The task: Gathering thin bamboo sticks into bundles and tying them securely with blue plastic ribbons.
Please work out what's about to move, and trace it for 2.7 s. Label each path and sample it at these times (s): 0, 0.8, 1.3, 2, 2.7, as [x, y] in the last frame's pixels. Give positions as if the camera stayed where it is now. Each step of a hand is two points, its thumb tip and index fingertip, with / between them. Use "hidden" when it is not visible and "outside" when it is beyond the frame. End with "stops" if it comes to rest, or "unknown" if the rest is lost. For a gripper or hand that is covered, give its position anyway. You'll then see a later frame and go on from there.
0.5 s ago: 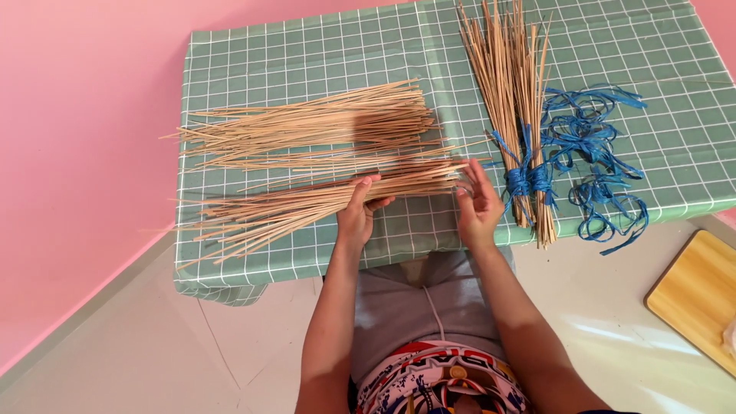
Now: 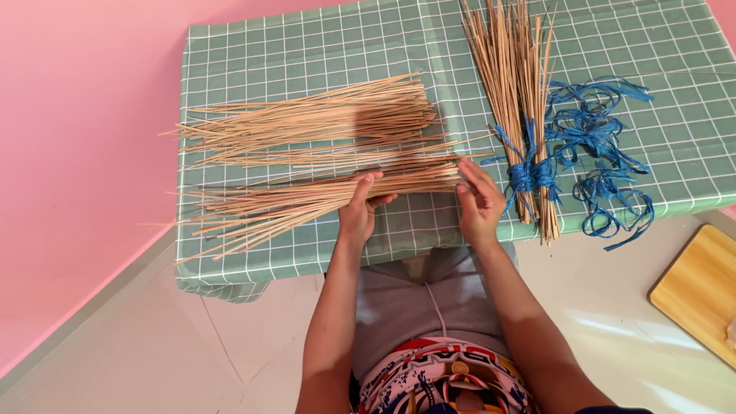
single thin bamboo stick: hidden [341, 151] [391, 126] [349, 179] hidden
right hand: [456, 185]/[459, 165] [439, 150]/[437, 143] [489, 134]/[479, 128] [449, 166]/[441, 167] [464, 187]/[488, 149]

